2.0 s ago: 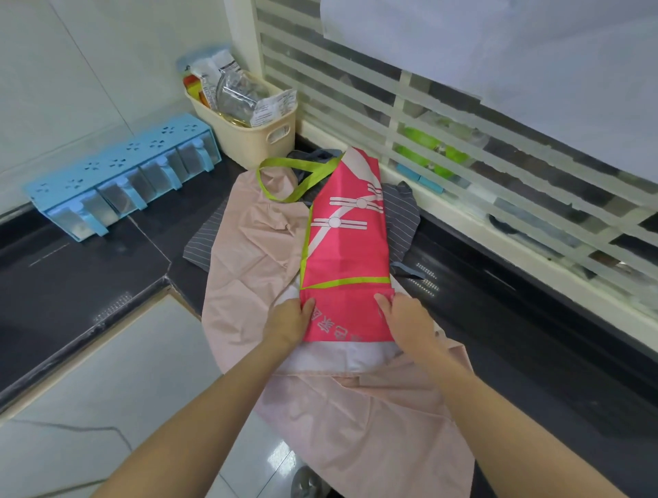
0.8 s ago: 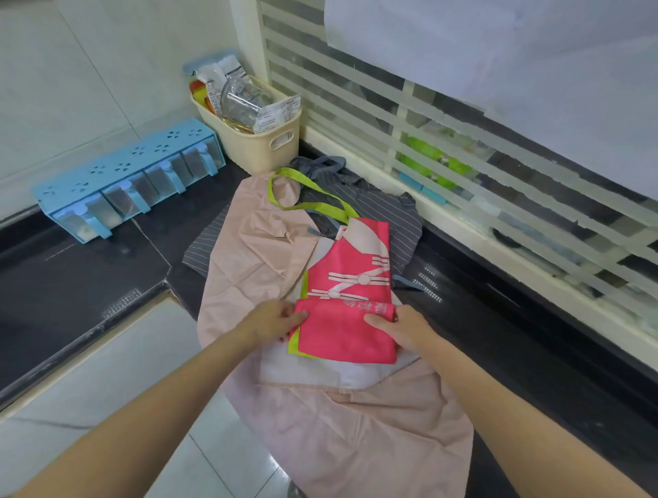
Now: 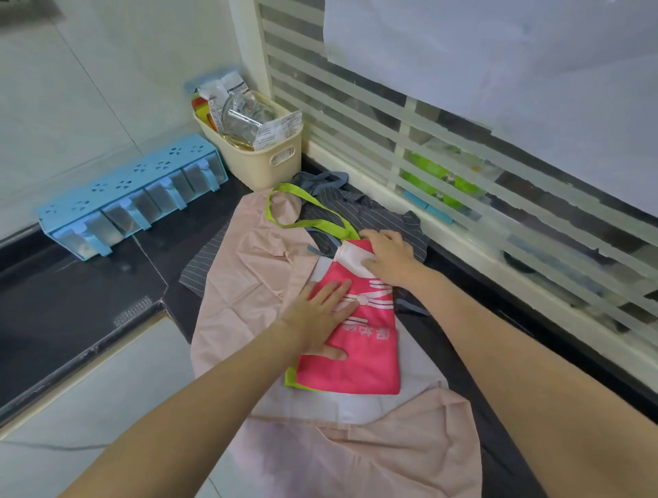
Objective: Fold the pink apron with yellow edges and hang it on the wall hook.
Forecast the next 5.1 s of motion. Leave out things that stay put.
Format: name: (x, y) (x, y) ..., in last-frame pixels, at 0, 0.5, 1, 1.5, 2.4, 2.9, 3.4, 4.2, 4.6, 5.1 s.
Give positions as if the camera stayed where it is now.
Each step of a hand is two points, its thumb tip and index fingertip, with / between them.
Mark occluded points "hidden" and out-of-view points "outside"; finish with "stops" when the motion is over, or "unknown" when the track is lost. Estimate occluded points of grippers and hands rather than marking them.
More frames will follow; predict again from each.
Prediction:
bright pink apron with yellow edges: (355, 327) (348, 322) (347, 298) (337, 282) (353, 332) (338, 265) (379, 294) (492, 118) (475, 108) (441, 101)
left hand: (348, 353)/(358, 296) (354, 329)/(349, 298) (322, 298)/(324, 293) (333, 299)/(329, 245) (362, 329)/(365, 297) (356, 260)/(354, 245) (394, 294)/(398, 272) (483, 88)/(489, 68) (469, 62)/(491, 43) (433, 85)/(445, 72)
right hand: (372, 257)/(363, 230) (382, 384)/(365, 339) (371, 296)/(382, 272) (349, 293)/(349, 282) (338, 251)/(348, 248) (361, 142)/(360, 146) (472, 112)/(477, 107) (534, 229)/(538, 208) (521, 223)/(523, 221) (621, 80)/(523, 118)

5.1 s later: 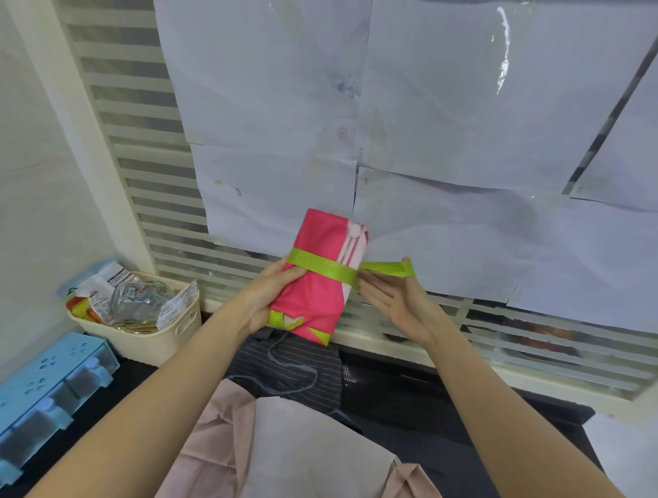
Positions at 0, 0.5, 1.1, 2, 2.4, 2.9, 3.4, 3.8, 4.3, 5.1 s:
bright pink apron with yellow edges: (320, 275) (326, 324) (339, 333) (309, 258) (64, 100) hidden hidden hidden hidden hidden
left hand: (312, 269)/(316, 261) (335, 309)/(344, 307) (348, 315)/(346, 315) (287, 222)/(280, 223) (125, 123)/(116, 122) unknown
right hand: (394, 255)/(362, 270) (342, 287)/(342, 285) (327, 307)/(359, 295) (287, 209)/(308, 214) (149, 99)/(139, 106) outside outside outside outside outside

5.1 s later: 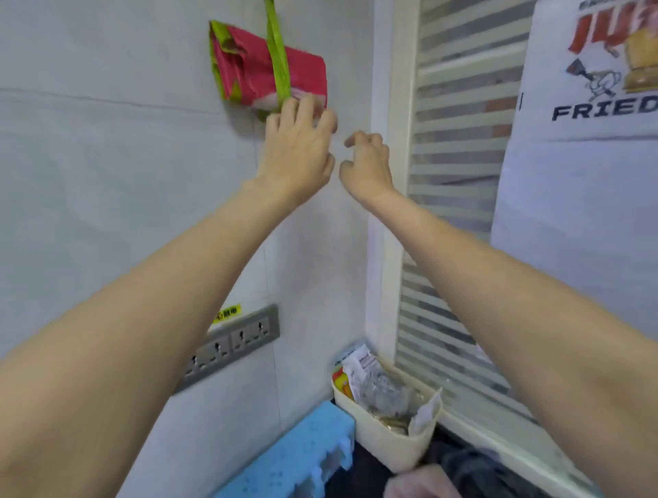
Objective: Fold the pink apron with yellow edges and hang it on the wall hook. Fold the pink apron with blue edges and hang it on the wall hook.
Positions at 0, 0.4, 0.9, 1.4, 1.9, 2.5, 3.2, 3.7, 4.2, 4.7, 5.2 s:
pale pink apron with blue edges: (422, 485) (422, 485) outside outside outside outside outside outside outside outside outside
left hand: (317, 147)/(319, 134) (471, 467)/(470, 441) outside outside outside outside outside outside outside outside outside
right hand: (349, 161)/(346, 144) outside outside outside outside outside unknown

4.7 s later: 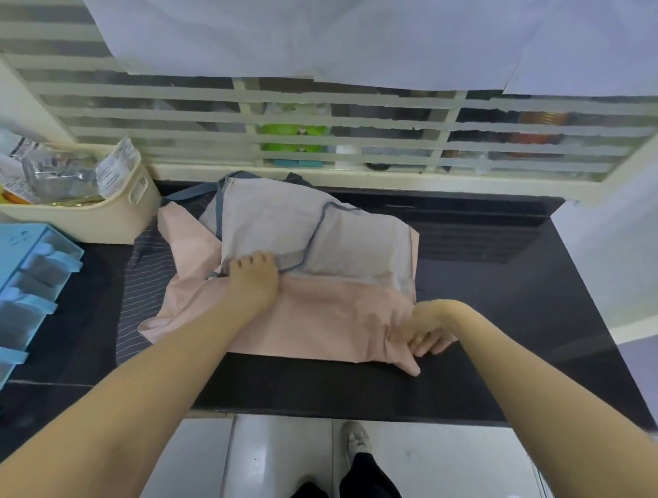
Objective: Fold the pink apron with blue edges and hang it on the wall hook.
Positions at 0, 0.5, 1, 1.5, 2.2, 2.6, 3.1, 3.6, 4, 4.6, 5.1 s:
pale pink apron with blue edges: (303, 282) (284, 266) (287, 270) (335, 310) (339, 324) (333, 315) (368, 305) (356, 306) (358, 304) (376, 328) (365, 337)
left hand: (260, 274)/(260, 280) (327, 310)/(315, 297) (327, 311)/(320, 312) (336, 276)/(344, 258) (302, 280)/(331, 266) (347, 264)/(341, 259) (371, 211)/(373, 166) (363, 201)/(358, 177) (315, 177)/(321, 175) (322, 295)/(320, 289) (309, 242)/(318, 248)
right hand: (397, 342)/(405, 343) (366, 247)/(371, 257) (421, 210)/(413, 191) (426, 290)/(404, 269) (358, 253)/(350, 245) (355, 249)/(349, 255) (385, 176)/(376, 171) (429, 219)/(429, 210) (470, 208)/(463, 192) (512, 255)/(505, 258) (391, 240)/(380, 234)

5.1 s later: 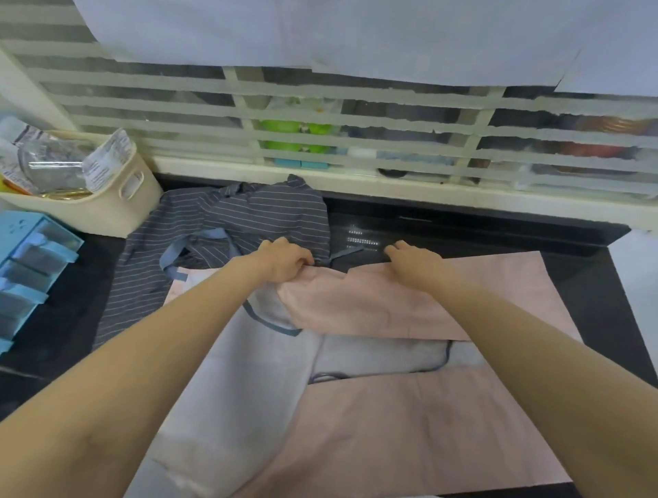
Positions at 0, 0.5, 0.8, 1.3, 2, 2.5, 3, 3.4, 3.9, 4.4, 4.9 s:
pale pink apron with blue edges: (355, 370) (359, 315) (337, 317) (334, 324) (333, 322) (333, 323) (336, 320) (332, 317) (355, 330) (355, 272) (354, 310)
left hand: (303, 256)/(315, 261) (283, 201)/(293, 193) (316, 282)/(323, 251) (259, 292)/(272, 274) (311, 142)/(283, 133) (312, 281)/(326, 252) (249, 229)/(268, 212) (225, 227)/(233, 215) (311, 243)/(324, 218) (289, 190)/(290, 189) (294, 348)/(301, 329)
right hand: (399, 261)/(388, 252) (422, 233)/(415, 213) (368, 290)/(373, 260) (293, 292)/(289, 268) (271, 210)/(270, 222) (470, 285)/(471, 292) (338, 238)/(334, 220) (352, 224)/(353, 230) (467, 247)/(457, 248) (510, 206)/(502, 206) (476, 336)/(468, 317)

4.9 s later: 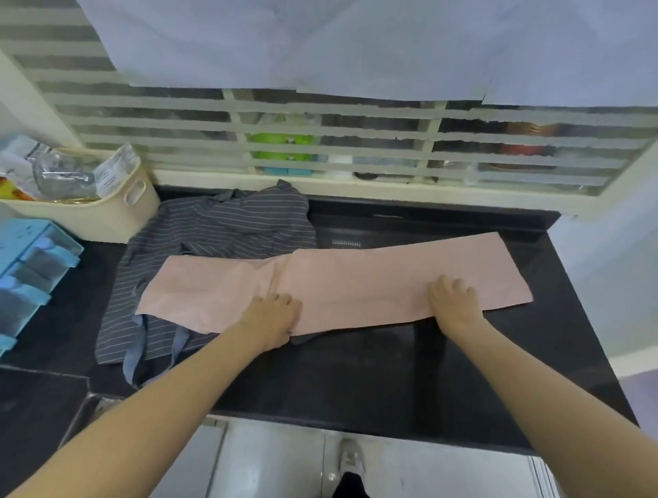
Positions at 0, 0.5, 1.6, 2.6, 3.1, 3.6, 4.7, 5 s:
pale pink apron with blue edges: (339, 290) (331, 301) (313, 297) (356, 307) (355, 296) (338, 297) (317, 308) (302, 296)
left hand: (288, 325)/(293, 309) (267, 280)/(271, 281) (320, 288)/(332, 257) (370, 362)/(354, 360) (437, 378)/(431, 362) (404, 344)/(397, 354) (388, 368)/(385, 357) (316, 349)/(344, 353)
right hand: (444, 305)/(437, 290) (422, 330)/(424, 308) (403, 287)/(401, 273) (457, 321)/(426, 295) (473, 309)/(448, 313) (419, 300)/(445, 303) (426, 338)/(385, 327) (385, 313)/(381, 314)

